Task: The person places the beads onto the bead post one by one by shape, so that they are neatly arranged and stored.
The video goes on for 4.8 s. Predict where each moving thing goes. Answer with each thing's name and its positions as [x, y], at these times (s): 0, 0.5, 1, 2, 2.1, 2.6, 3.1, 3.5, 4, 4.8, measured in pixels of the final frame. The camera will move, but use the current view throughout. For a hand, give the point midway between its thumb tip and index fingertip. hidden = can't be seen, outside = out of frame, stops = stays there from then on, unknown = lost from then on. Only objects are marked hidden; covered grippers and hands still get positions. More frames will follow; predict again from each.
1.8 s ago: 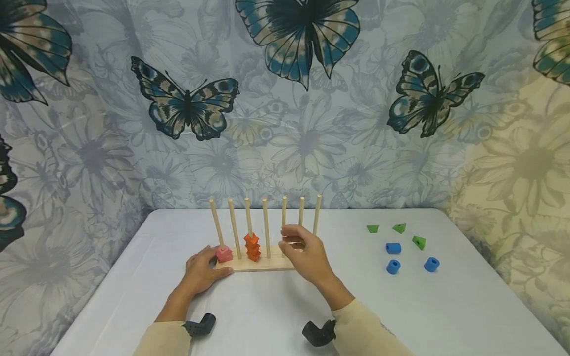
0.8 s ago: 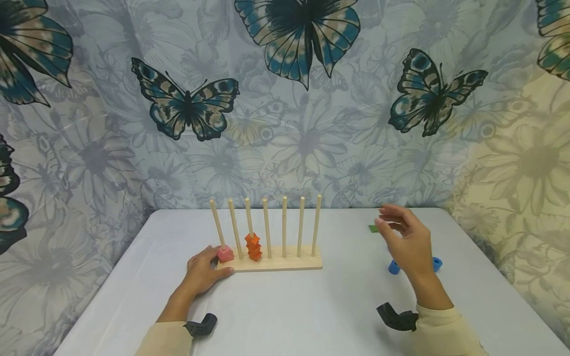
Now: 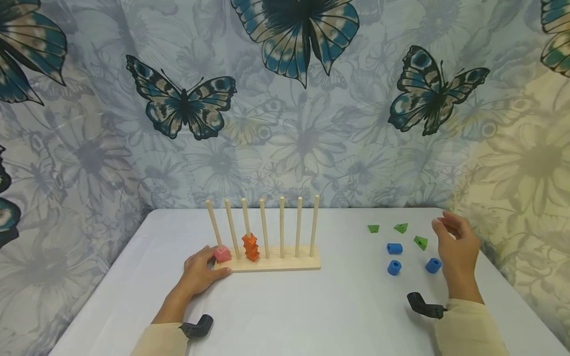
green triangular bead: [421, 242] [421, 242] [421, 240] [412, 245] [411, 242] [416, 242] [420, 226] [413, 212] [391, 195] [328, 180]
right hand: [448, 216] [446, 228] [436, 237] [426, 244] [422, 245] [428, 242] [431, 222] [423, 211] [398, 198] [334, 182]

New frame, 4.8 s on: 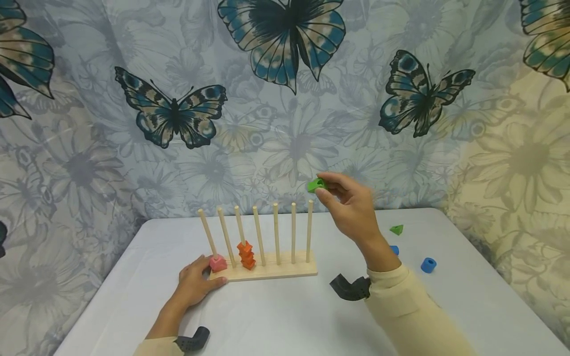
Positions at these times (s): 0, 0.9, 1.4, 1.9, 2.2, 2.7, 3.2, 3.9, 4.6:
green triangular bead: [316, 185] [277, 194] [274, 205] [275, 211] [275, 214] [275, 222] [275, 234] [277, 246] [277, 256]
right hand: [325, 186] [284, 192] [281, 203] [282, 208] [283, 209] [283, 218] [283, 230] [284, 244] [285, 253]

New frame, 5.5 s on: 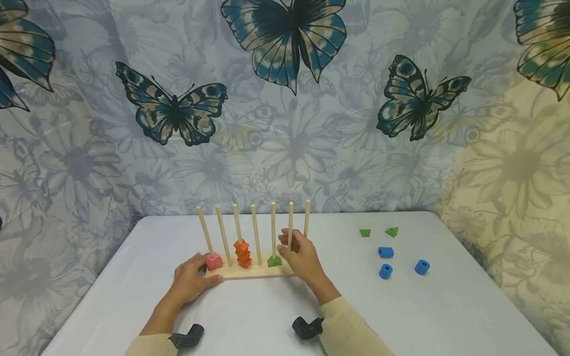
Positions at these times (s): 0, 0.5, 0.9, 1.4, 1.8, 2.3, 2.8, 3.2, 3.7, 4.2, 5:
green triangular bead: [365, 232] [365, 232] [365, 232] [365, 232] [365, 232] [365, 232] [365, 233] [365, 236] [366, 240] [360, 243] [366, 213]
right hand: [287, 239] [303, 222] [335, 207] [378, 199] [384, 206] [376, 221] [373, 233] [374, 232] [377, 233] [370, 246] [375, 214]

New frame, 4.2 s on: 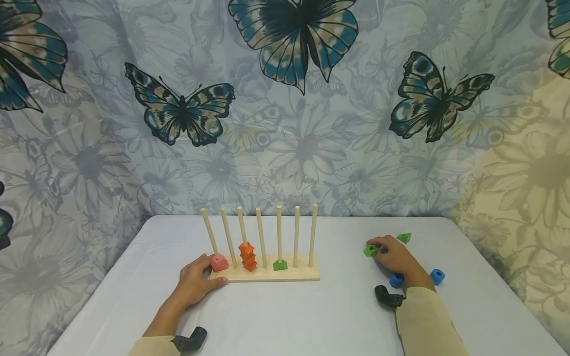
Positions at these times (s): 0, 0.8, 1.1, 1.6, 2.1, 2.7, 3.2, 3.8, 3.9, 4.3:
green triangular bead: [370, 250] [376, 219] [368, 208] [331, 191] [298, 195] [282, 201] [280, 205] [280, 211] [280, 212] [280, 220]
right hand: [380, 252] [386, 220] [377, 210] [341, 193] [305, 195] [287, 201] [284, 205] [285, 210] [285, 211] [287, 215]

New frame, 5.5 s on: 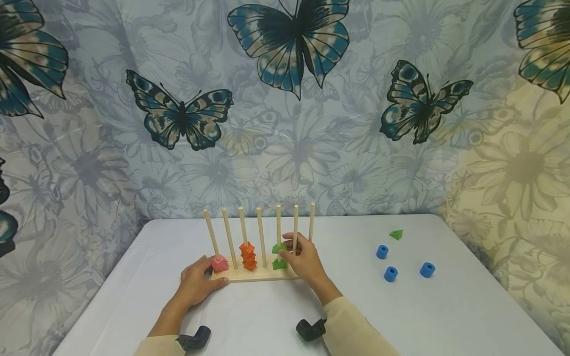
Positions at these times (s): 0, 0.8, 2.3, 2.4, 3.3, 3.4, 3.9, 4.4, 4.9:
green triangular bead: [280, 248] [280, 260] stops
green triangular bead: [396, 234] [396, 234] [396, 234] [396, 234] [397, 232] [397, 233] [399, 225] [385, 217] [362, 202]
right hand: [288, 245] [306, 234] [409, 212] [408, 215] [410, 233] [407, 235] [406, 228] [388, 218] [367, 205]

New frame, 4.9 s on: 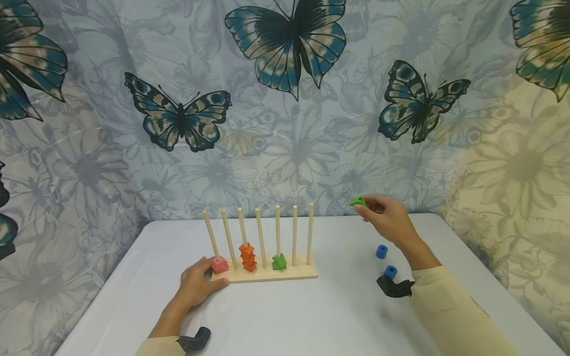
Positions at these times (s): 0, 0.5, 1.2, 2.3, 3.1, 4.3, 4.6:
green triangular bead: [358, 202] [325, 194] [283, 200] [277, 212] [278, 226] [277, 254] [277, 254]
right hand: [365, 205] [330, 197] [287, 202] [283, 209] [285, 227] [291, 245] [299, 240]

